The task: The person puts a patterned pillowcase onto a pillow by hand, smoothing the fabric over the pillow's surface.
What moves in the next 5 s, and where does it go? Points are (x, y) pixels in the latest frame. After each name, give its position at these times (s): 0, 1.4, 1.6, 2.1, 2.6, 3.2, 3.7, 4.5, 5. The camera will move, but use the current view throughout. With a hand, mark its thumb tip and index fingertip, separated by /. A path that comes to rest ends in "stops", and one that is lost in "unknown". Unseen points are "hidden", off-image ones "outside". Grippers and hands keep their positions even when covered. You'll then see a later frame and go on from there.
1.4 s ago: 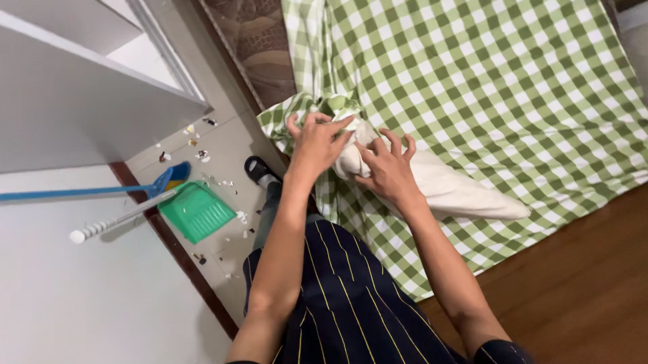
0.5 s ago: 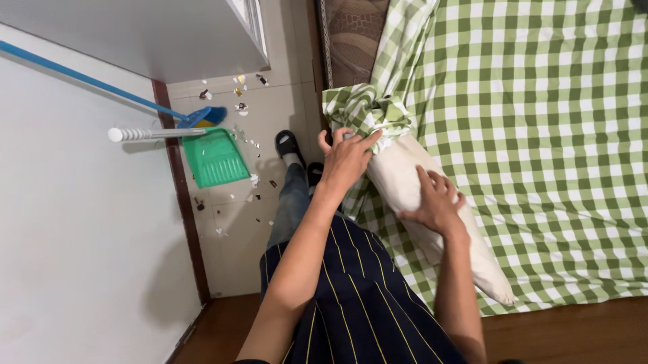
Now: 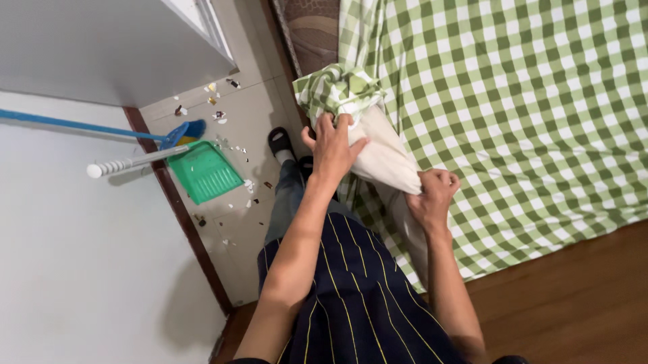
cream pillow: (397, 174) (403, 159) (401, 158) (407, 160) (360, 168) (354, 166) (360, 175) (372, 170) (367, 170)
green checkered pillowcase: (339, 93) (439, 79) (439, 79) (440, 84) (416, 109) (411, 91) (409, 96) (428, 92) (420, 88)
left hand: (365, 141)/(349, 125) (347, 148)/(348, 130) (348, 135)/(348, 116) (373, 106)/(374, 75) (342, 131)/(348, 123) (350, 110)/(356, 81) (406, 153)/(419, 125) (385, 113)/(391, 109) (388, 126)/(398, 105)
right hand: (408, 185)/(416, 176) (355, 194)/(378, 179) (347, 216)/(380, 191) (370, 186)/(373, 179) (324, 175)/(324, 171) (437, 159)/(450, 143) (442, 165)/(442, 158) (415, 170)/(419, 165) (408, 150)/(413, 151)

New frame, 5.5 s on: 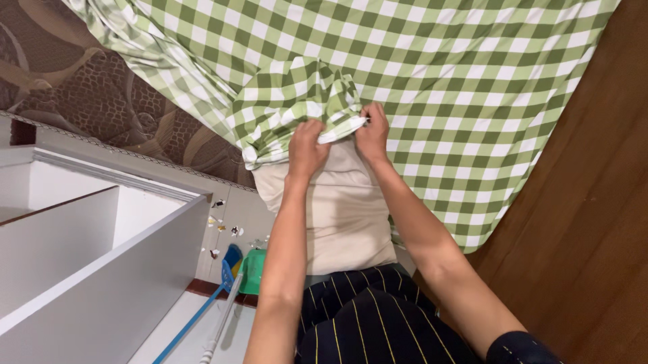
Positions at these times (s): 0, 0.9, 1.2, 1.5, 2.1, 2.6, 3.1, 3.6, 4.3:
cream pillow: (336, 197) (336, 211) (326, 206) (321, 201) (319, 208) (321, 211) (319, 215) (283, 263) (351, 357)
green checkered pillowcase: (297, 109) (301, 113) (301, 113) (305, 106) (304, 115) (306, 119) (298, 131) (190, 193) (255, 347)
left hand: (326, 136)/(324, 129) (330, 194)/(330, 189) (294, 181)/(283, 167) (274, 181)/(256, 155) (270, 169)/(262, 150) (279, 188)/(269, 175) (264, 193)/(261, 182) (187, 275)/(176, 269) outside
right hand: (359, 117)/(364, 115) (347, 156)/(345, 147) (365, 158)/(364, 147) (345, 167)/(367, 132) (351, 162)/(361, 150) (348, 193)/(366, 156) (354, 172)/(354, 169) (298, 192)/(287, 184) (332, 306)/(325, 301)

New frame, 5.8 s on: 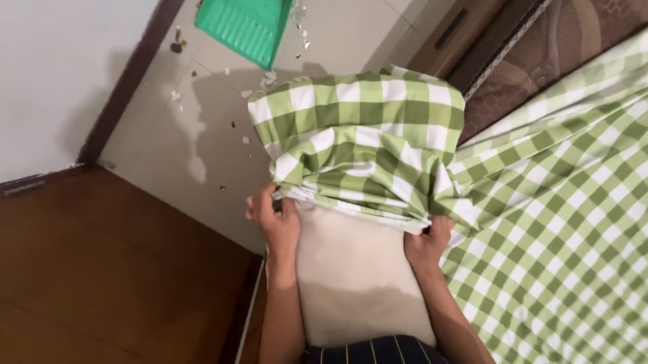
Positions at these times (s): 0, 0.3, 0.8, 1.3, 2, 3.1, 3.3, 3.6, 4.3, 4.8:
cream pillow: (354, 258) (358, 268) (368, 282) (369, 265) (371, 253) (379, 292) (381, 291) (380, 297) (375, 294) (376, 293)
green checkered pillowcase: (359, 147) (366, 164) (383, 187) (402, 181) (389, 159) (392, 200) (392, 201) (389, 209) (391, 209) (383, 200)
left hand: (287, 198)/(278, 187) (297, 203)/(290, 196) (318, 222)/(312, 218) (319, 192)/(323, 181) (312, 177)/(309, 175) (347, 252)/(343, 238) (349, 245)/(344, 240) (357, 266)/(351, 239) (416, 186)/(403, 146) (393, 209)/(376, 175)
right hand: (410, 217)/(419, 216) (403, 221)/(424, 218) (415, 245)/(435, 233) (426, 242)/(441, 233) (437, 215)/(445, 200) (429, 268)/(435, 254) (423, 263)/(429, 256) (420, 267)/(434, 241) (407, 279)/(413, 272) (421, 233)/(422, 217)

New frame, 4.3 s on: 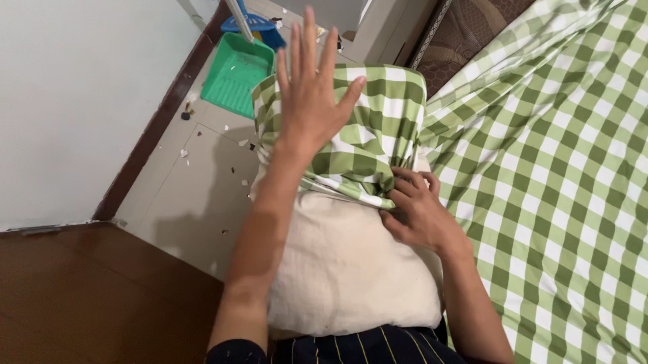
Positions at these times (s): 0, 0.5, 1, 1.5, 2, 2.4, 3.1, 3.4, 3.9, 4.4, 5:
cream pillow: (349, 245) (355, 249) (348, 255) (355, 260) (349, 256) (345, 254) (348, 249) (343, 246) (345, 239) (342, 230) (347, 243)
green checkered pillowcase: (349, 133) (343, 132) (335, 139) (335, 141) (338, 136) (339, 137) (335, 138) (333, 139) (333, 136) (334, 138) (339, 132)
left hand: (367, 84)/(339, 30) (357, 141)/(327, 102) (350, 165)/(326, 122) (358, 194)/(329, 147) (355, 161)/(324, 114) (338, 115)/(317, 77) (332, 128)/(311, 93) (335, 127)/(318, 97) (334, 128)/(316, 95) (334, 131)/(315, 98) (335, 134)/(317, 99)
right hand: (385, 217)/(392, 207) (385, 143)/(385, 126) (339, 122)/(353, 94) (338, 153)/(354, 119) (338, 162)/(353, 126) (339, 161)/(354, 125) (342, 100)/(352, 65) (335, 113)/(349, 81) (338, 120)/(353, 88) (339, 125)/(355, 91) (341, 127)/(357, 92)

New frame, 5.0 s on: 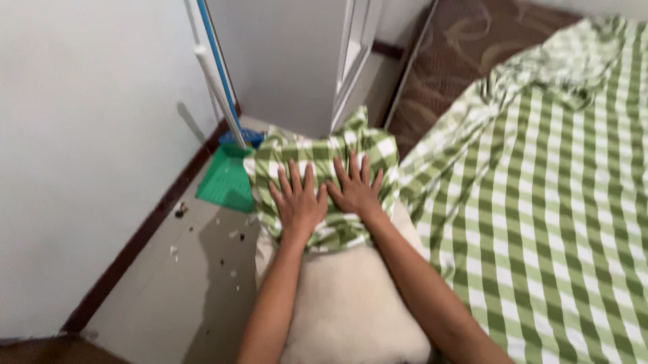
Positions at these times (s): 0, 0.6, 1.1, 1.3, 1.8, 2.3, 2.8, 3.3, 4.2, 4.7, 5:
cream pillow: (344, 285) (339, 281) (333, 282) (337, 278) (334, 279) (332, 280) (331, 275) (340, 273) (340, 278) (343, 278) (337, 275)
left hand: (323, 186)/(307, 162) (317, 188)/(301, 166) (315, 187)/(298, 166) (316, 188)/(299, 166) (313, 199)/(296, 174) (316, 203)/(299, 178) (317, 145)/(295, 124) (315, 165)/(295, 146) (320, 176)/(298, 154) (321, 187)/(298, 165) (298, 184)/(273, 162)
right hand: (327, 184)/(337, 158) (320, 184)/(329, 159) (318, 185)/(325, 161) (318, 187)/(326, 162) (317, 197)/(326, 170) (321, 202)/(328, 177) (322, 199)/(329, 174) (321, 161)/(333, 134) (338, 173)/(352, 150) (340, 186)/(355, 161) (342, 181)/(354, 159)

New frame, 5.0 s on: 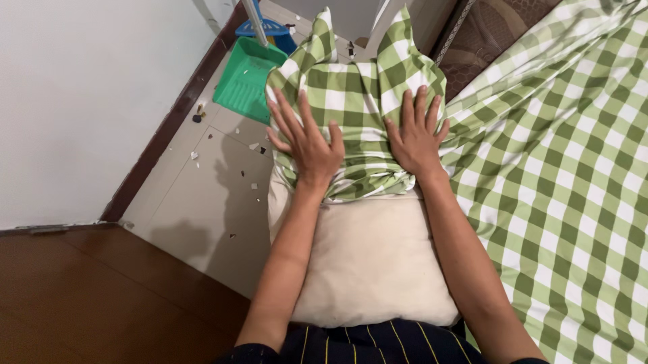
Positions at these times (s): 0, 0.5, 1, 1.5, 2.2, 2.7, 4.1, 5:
cream pillow: (367, 238) (362, 234) (346, 234) (347, 231) (346, 238) (347, 239) (351, 232) (350, 238)
left hand: (333, 123)/(302, 91) (332, 124)/(299, 97) (288, 128)/(254, 109) (288, 90)/(264, 84) (301, 130)/(265, 118) (308, 127)/(257, 114) (312, 106)/(268, 88) (318, 137)/(280, 113)
right hand: (388, 122)/(408, 91) (346, 87)/(363, 46) (318, 120)/(318, 88) (317, 117)/(317, 85) (316, 124)/(318, 89) (325, 143)/(325, 110) (314, 103)/(320, 72) (317, 132)/(323, 97)

